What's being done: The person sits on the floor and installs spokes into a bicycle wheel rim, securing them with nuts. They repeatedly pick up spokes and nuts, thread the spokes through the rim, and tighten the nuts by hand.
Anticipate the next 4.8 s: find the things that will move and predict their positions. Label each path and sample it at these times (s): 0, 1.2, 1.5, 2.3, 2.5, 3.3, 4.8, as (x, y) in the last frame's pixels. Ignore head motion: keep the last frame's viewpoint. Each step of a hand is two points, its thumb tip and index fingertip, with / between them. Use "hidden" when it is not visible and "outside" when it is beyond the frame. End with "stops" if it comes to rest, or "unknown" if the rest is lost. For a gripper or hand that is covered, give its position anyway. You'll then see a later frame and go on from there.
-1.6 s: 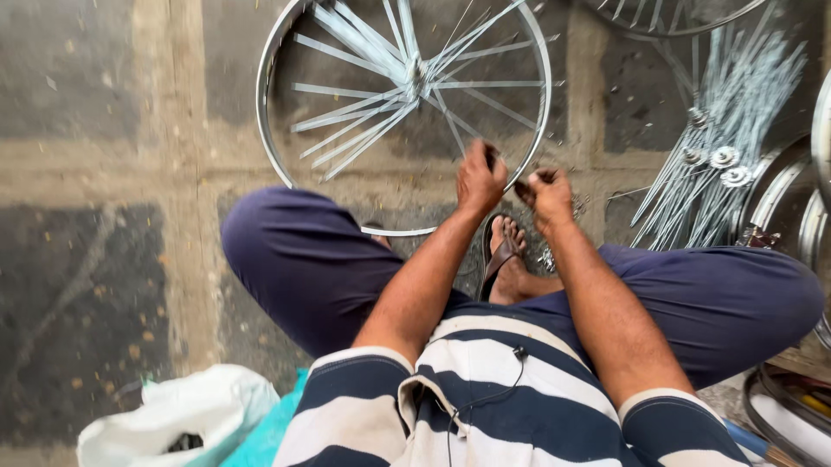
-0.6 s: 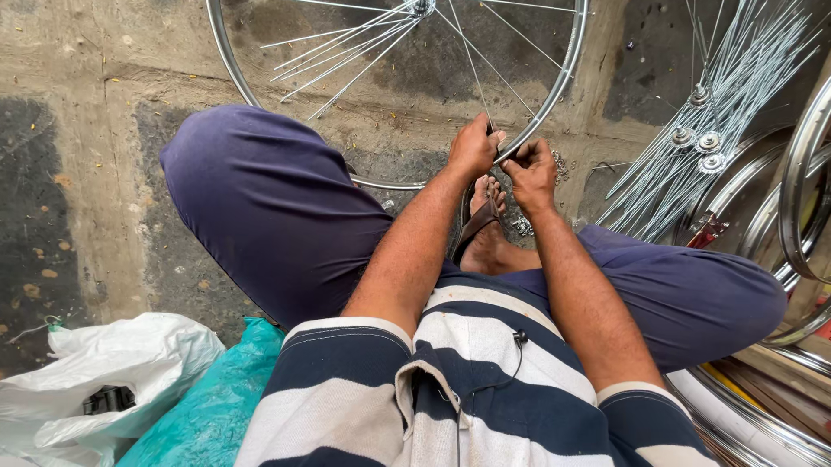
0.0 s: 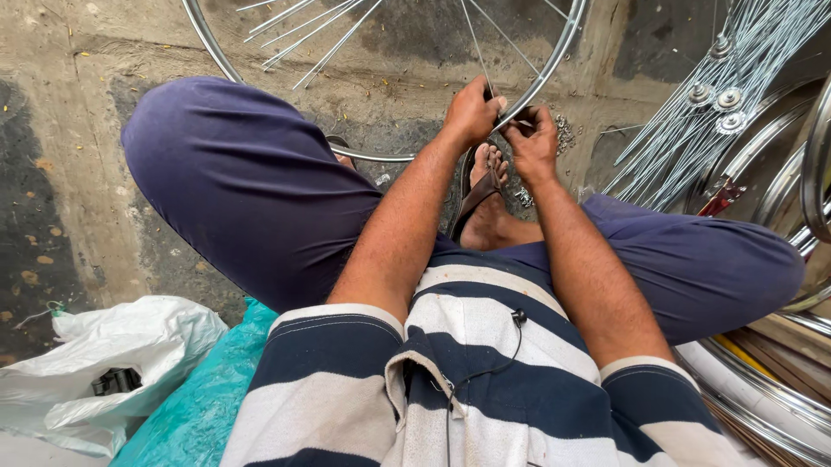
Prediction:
bicycle wheel with silver rim, hub and spokes: (396, 13) outside outside outside outside (390, 36) outside
left hand: (501, 101)/(491, 96) (496, 106)/(476, 83) (500, 103)/(483, 79) (501, 107)/(489, 82) (497, 110)/(486, 85) (494, 113)/(480, 88) outside
right hand: (505, 124)/(515, 117) (498, 130)/(502, 118) (500, 124)/(507, 111) (515, 120)/(519, 109) (519, 111)/(523, 111) (505, 114)/(519, 108) (491, 110)/(500, 107)

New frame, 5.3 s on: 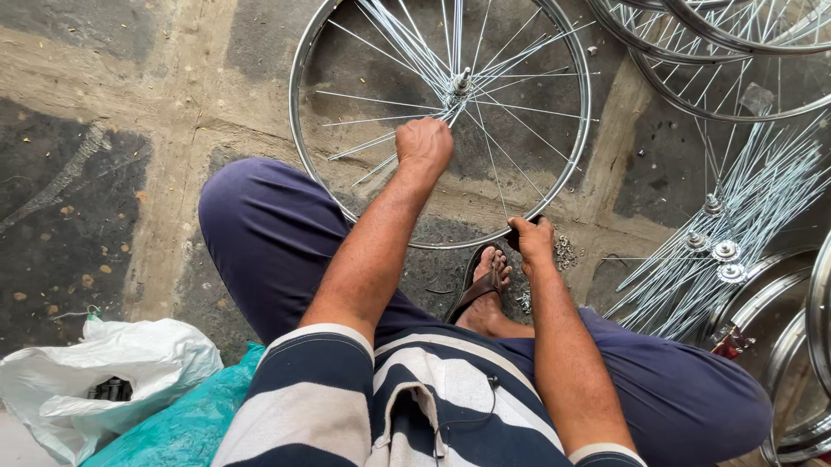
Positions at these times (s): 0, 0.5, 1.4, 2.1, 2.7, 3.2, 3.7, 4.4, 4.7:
bicycle wheel with silver rim, hub and spokes: (448, 101) (449, 104) (441, 133) (466, 144) (478, 149) (448, 139) (451, 142) (441, 154) (440, 148)
left hand: (438, 134)/(432, 147) (458, 121)/(458, 131) (358, 108)/(329, 120) (513, 230)/(508, 229) (508, 261)/(500, 260) (503, 255)/(497, 253) (502, 267)/(497, 266) (497, 258)/(493, 256) (497, 262)/(494, 259)
right hand: (512, 218)/(522, 219) (514, 207)/(529, 216) (495, 248)/(508, 244) (496, 255)/(510, 241) (546, 251)/(546, 247) (575, 291)/(596, 289) (561, 273)/(568, 257) (544, 311)/(560, 305) (561, 307)/(558, 298)

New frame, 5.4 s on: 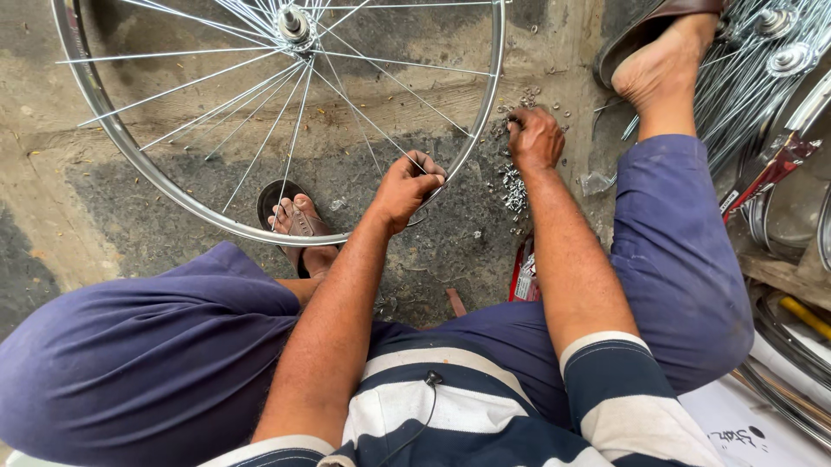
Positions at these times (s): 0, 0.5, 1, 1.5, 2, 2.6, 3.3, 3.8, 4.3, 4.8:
bicycle wheel with silver rim, hub and spokes: (291, 42) (287, 50) (282, 69) (296, 50) (300, 49) (289, 59) (294, 69) (298, 72) (298, 74) (295, 56)
left hand: (440, 179)/(432, 170) (439, 166)/(443, 163) (440, 173)/(444, 169) (436, 177)/(435, 171) (441, 176)/(436, 169) (445, 169)/(450, 165) (443, 167)/(444, 164) (436, 160)/(429, 159) (437, 160)/(430, 160) (446, 173)/(442, 171)
right hand: (510, 125)/(512, 115) (467, 165)/(469, 165) (444, 183)/(447, 179) (474, 162)/(477, 156) (456, 143)/(460, 142) (446, 175)/(444, 168) (463, 177)/(465, 176) (458, 194)/(459, 185) (457, 186)/(472, 183) (455, 180)/(456, 173)

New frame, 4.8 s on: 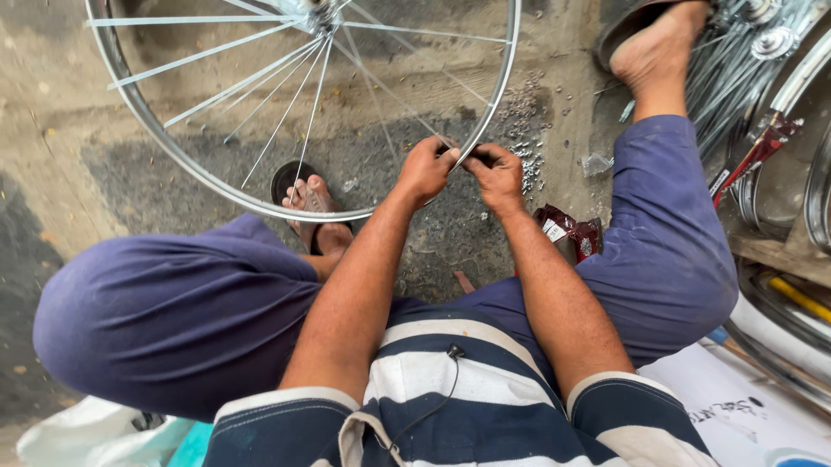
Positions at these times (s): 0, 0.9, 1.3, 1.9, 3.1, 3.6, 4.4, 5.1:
bicycle wheel with silver rim, hub and spokes: (314, 26) (315, 15) (318, 19) (319, 17) (311, 19) (306, 20) (327, 46) (321, 43)
left hand: (458, 149)/(454, 148) (462, 146)/(447, 153) (466, 153)/(455, 156) (466, 146)/(454, 152) (462, 145)/(448, 149) (459, 145)/(448, 148) (457, 128)/(446, 139) (462, 128)/(454, 141)
right hand: (467, 157)/(468, 150) (507, 138)/(513, 131) (506, 117)/(510, 117) (534, 126)/(538, 121) (515, 129)/(516, 128) (483, 132)/(481, 120) (482, 152)/(492, 142) (468, 149)/(481, 144)

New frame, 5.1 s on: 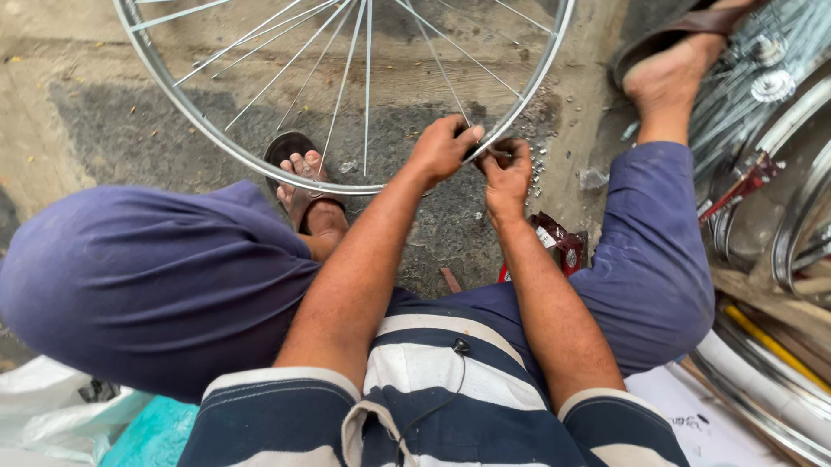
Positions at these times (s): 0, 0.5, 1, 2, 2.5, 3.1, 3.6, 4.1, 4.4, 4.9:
bicycle wheel with silver rim, hub and spokes: (348, 16) outside outside outside outside outside outside outside outside outside
left hand: (479, 129)/(468, 140) (481, 133)/(462, 143) (489, 135)/(477, 141) (484, 133)/(467, 142) (493, 138)/(490, 140) (487, 143)/(485, 141) (480, 144)/(482, 141) (474, 110)/(458, 114) (398, 73)/(368, 62) (476, 43)/(446, 32)
right hand: (480, 151)/(494, 147) (544, 156)/(550, 154) (544, 162)/(546, 158) (528, 138)/(531, 135) (506, 147)/(510, 141) (497, 154)/(498, 146) (494, 152)/(499, 148) (504, 138)/(509, 132) (511, 152)/(517, 145) (533, 166)/(538, 159)

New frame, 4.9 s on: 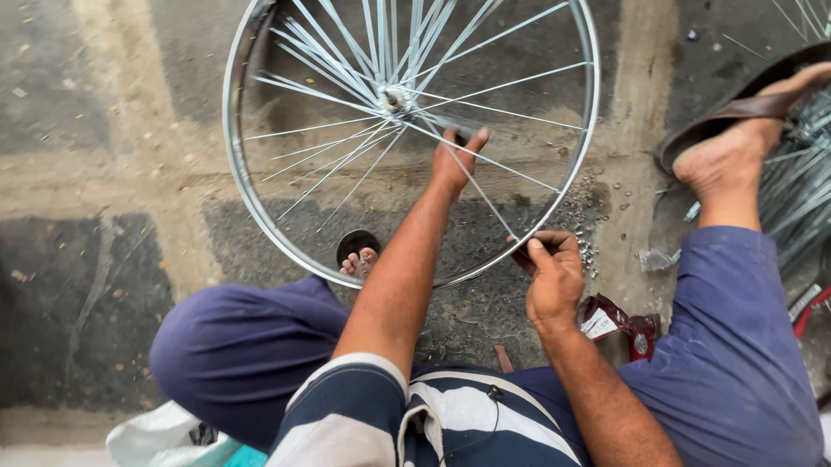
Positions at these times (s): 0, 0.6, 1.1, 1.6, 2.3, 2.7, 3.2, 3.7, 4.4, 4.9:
bicycle wheel with silver rim, hub and spokes: (405, 109) (408, 114) (403, 119) (397, 111) (386, 131) (393, 126) (363, 134) (364, 136) (356, 129) (357, 127)
left hand: (483, 137)/(461, 129) (443, 152)/(446, 131) (377, 165)/(378, 166) (354, 112)/(359, 107) (341, 200)/(334, 198) (459, 228)/(459, 229) (482, 225)/(480, 231) (485, 224)/(483, 231) (491, 225)/(483, 227) (493, 226)/(484, 232)
right hand: (534, 242)/(539, 236) (547, 231)/(553, 226) (541, 218)/(549, 213) (541, 218)/(548, 212) (533, 203)/(540, 198) (534, 201)/(540, 197) (512, 238)/(518, 228) (498, 243)/(512, 240) (503, 245)/(506, 235) (580, 219)/(585, 214)

